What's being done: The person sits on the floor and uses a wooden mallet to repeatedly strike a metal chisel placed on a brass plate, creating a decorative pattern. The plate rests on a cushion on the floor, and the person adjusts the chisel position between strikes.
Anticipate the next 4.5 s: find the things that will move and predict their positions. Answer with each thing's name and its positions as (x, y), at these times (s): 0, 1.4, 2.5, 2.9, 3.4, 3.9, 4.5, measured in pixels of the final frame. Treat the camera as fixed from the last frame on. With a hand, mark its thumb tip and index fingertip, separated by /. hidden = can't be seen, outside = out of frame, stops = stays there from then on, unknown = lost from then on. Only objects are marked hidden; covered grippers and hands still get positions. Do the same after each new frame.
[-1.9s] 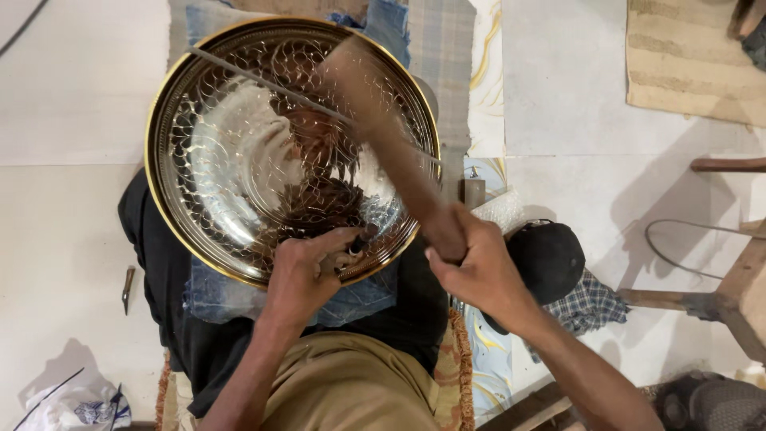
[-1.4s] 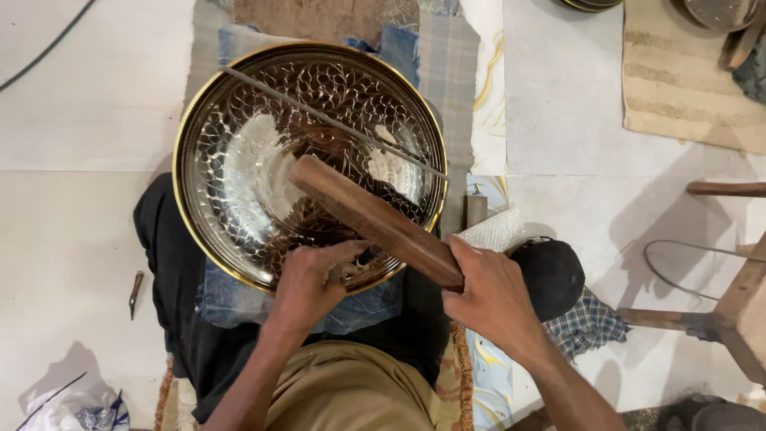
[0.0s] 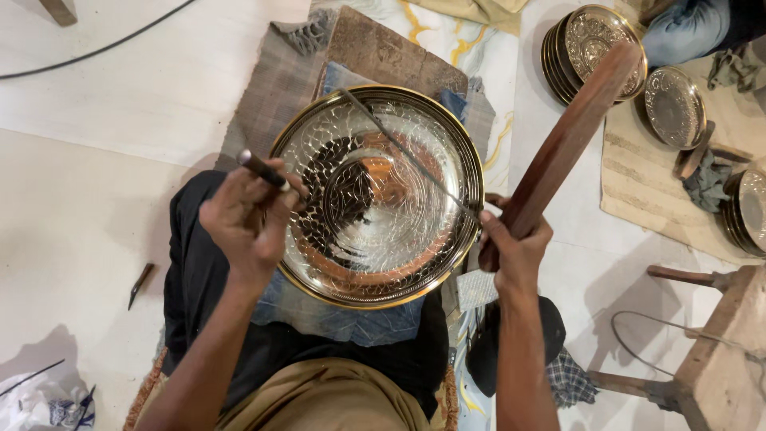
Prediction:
wooden mallet: (560, 156) (355, 243) (347, 191) (342, 212) (337, 183) (343, 173) (339, 178)
metal chisel: (266, 172) hidden (347, 246) (344, 242) (341, 237) stops
large engraved brass plate: (372, 196) (351, 139) stops
left hand: (290, 182)/(292, 172) (324, 268)/(334, 239) (327, 273)/(342, 231) (324, 272)/(337, 231) (316, 262)/(339, 221) (314, 265)/(335, 221) (309, 263)/(335, 221)
right hand: (486, 213)/(498, 204) (451, 284)/(439, 254) (440, 266)/(439, 239) (433, 262)/(431, 230) (424, 261)/(421, 232) (418, 257)/(419, 233) (412, 256)/(414, 228)

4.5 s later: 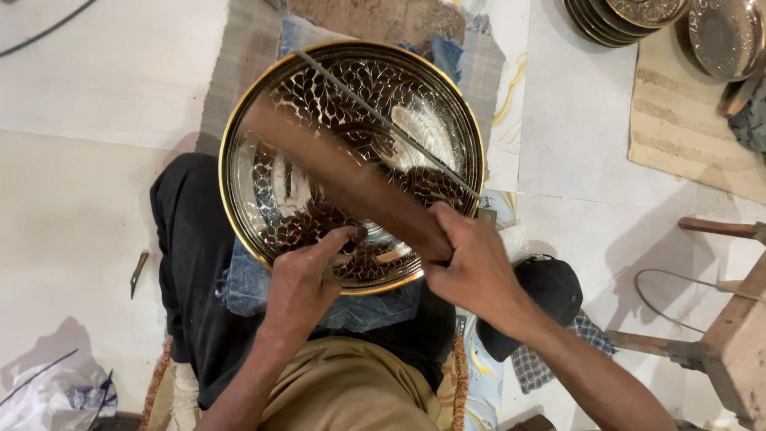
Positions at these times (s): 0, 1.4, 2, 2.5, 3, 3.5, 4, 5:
wooden mallet: (349, 182) (354, 194) (394, 172) (374, 176) (395, 163) (367, 206) (373, 197) (388, 202)
right hand: (431, 262)/(432, 231) (427, 265)/(432, 235) (410, 270)/(423, 237) (430, 263)/(432, 229) (427, 261)/(434, 238) (431, 275)/(438, 242) (429, 267)/(432, 227) (428, 275)/(435, 242)

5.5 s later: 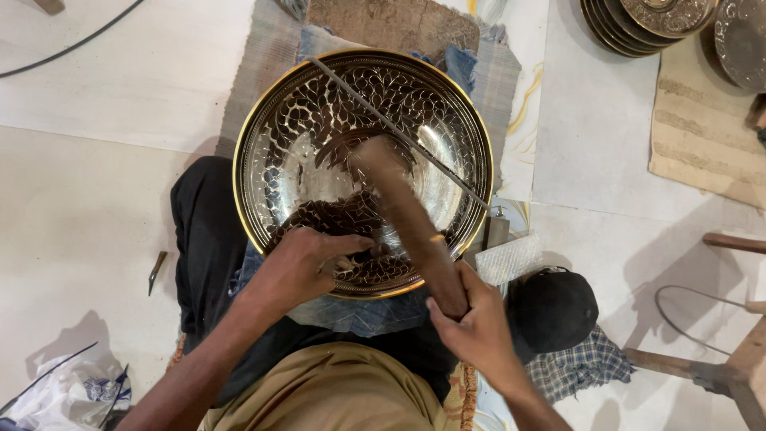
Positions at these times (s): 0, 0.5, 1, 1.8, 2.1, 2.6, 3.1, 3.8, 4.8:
wooden mallet: (413, 227) (412, 249) (436, 245) (425, 227) (405, 225) (432, 215) (468, 212) (386, 229) (397, 232)
right hand: (436, 308)/(442, 278) (433, 306)/(455, 275) (433, 314)/(445, 292) (430, 306)/(444, 286) (428, 299)/(439, 277) (431, 296)/(444, 270) (433, 293)/(444, 271) (435, 299)/(441, 271) (432, 303)/(437, 271)

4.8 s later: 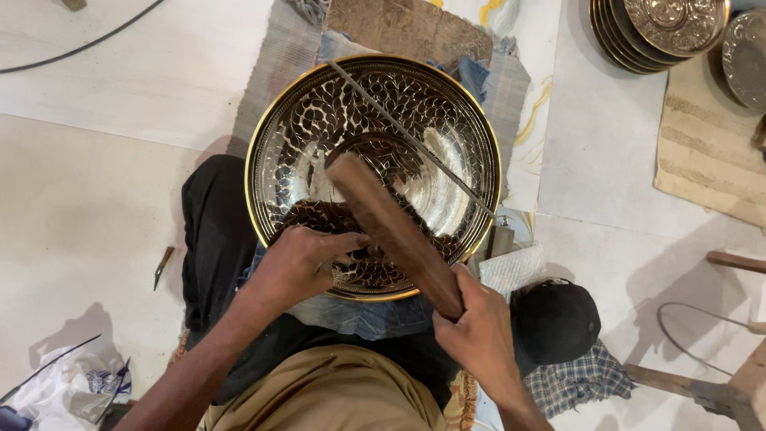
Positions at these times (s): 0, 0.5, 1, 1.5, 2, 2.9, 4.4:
wooden mallet: (400, 235) (439, 227) (415, 246) (453, 275) (415, 238) (433, 235) (466, 243)
metal chisel: (365, 251) (369, 251) (364, 245) (387, 249) (378, 249) (387, 247) (391, 244)
left hand: (325, 265)/(368, 238) (327, 263)/(369, 240) (338, 247)/(368, 226) (347, 253)/(389, 236) (351, 256)/(386, 238) (359, 256)/(391, 234) (359, 251)/(390, 233)
right hand: (432, 307)/(439, 276) (431, 299)/(446, 274) (417, 318)/(431, 295) (409, 336)/(424, 326) (432, 304)/(449, 286) (431, 304)/(448, 284) (435, 289)/(449, 275)

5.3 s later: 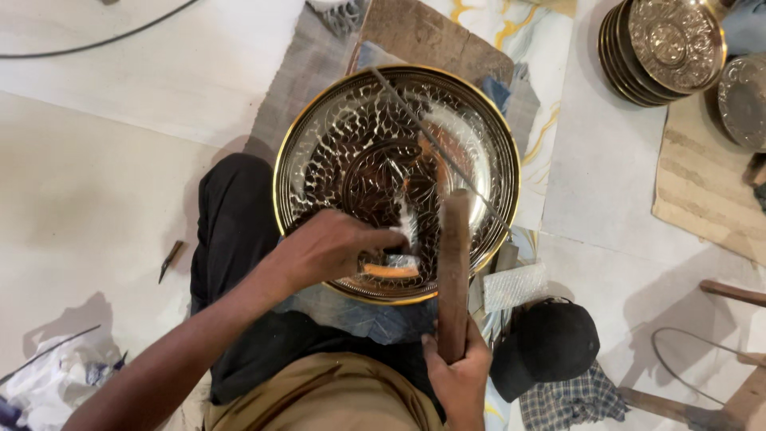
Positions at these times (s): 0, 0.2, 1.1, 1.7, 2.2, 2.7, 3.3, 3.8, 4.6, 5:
wooden mallet: (454, 275) (454, 268) (434, 235) (433, 241) (465, 259) (422, 227) (400, 228) (456, 206) (453, 254) (443, 232)
metal chisel: (396, 249) (401, 250) (403, 250) (402, 249) (389, 237) (383, 249) (374, 249) (384, 249) (395, 244) (389, 254)
left hand: (362, 250)/(405, 234) (355, 245)/(400, 232) (358, 239)/(403, 238) (357, 241)/(403, 236) (356, 257)/(384, 225) (344, 259)/(381, 234) (341, 259)/(381, 234) (348, 254)/(383, 235) (353, 261)/(394, 227) (348, 266)/(389, 241)
right hand: (428, 337)/(445, 319) (421, 336)/(437, 319) (445, 303)/(459, 284) (448, 305)/(465, 281) (430, 325)/(446, 312) (436, 297)/(456, 275) (451, 298)/(459, 269) (447, 296)/(455, 272) (416, 324)/(432, 310) (442, 305)/(462, 288)

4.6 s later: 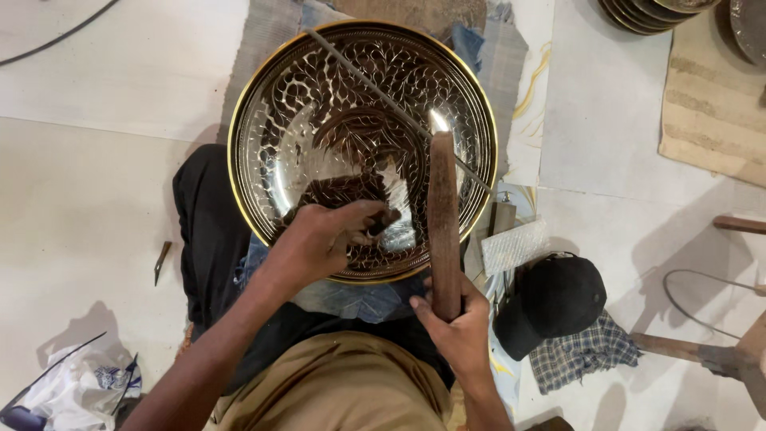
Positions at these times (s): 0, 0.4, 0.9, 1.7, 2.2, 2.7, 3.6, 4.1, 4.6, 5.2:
wooden mallet: (444, 225) (430, 205) (393, 207) (452, 159) (404, 179) (372, 202) (369, 192) (367, 197) (425, 148) (366, 191)
metal chisel: (382, 223) (377, 233) (370, 230) (371, 226) (371, 223) (361, 228) (361, 224) (358, 225) (369, 219) (359, 224)
left hand: (340, 245)/(378, 206) (336, 250)/(375, 220) (335, 252)/(373, 214) (334, 251)/(367, 214) (336, 244)/(366, 211) (335, 242)/(366, 207) stops
right hand: (413, 300)/(429, 285) (436, 280)/(455, 260) (455, 276)/(463, 253) (445, 262)/(454, 234) (444, 260)/(454, 229) (444, 266)/(455, 239) (441, 259)/(446, 227) (443, 256)/(453, 228) (435, 246)/(450, 224) (442, 263)/(450, 229)

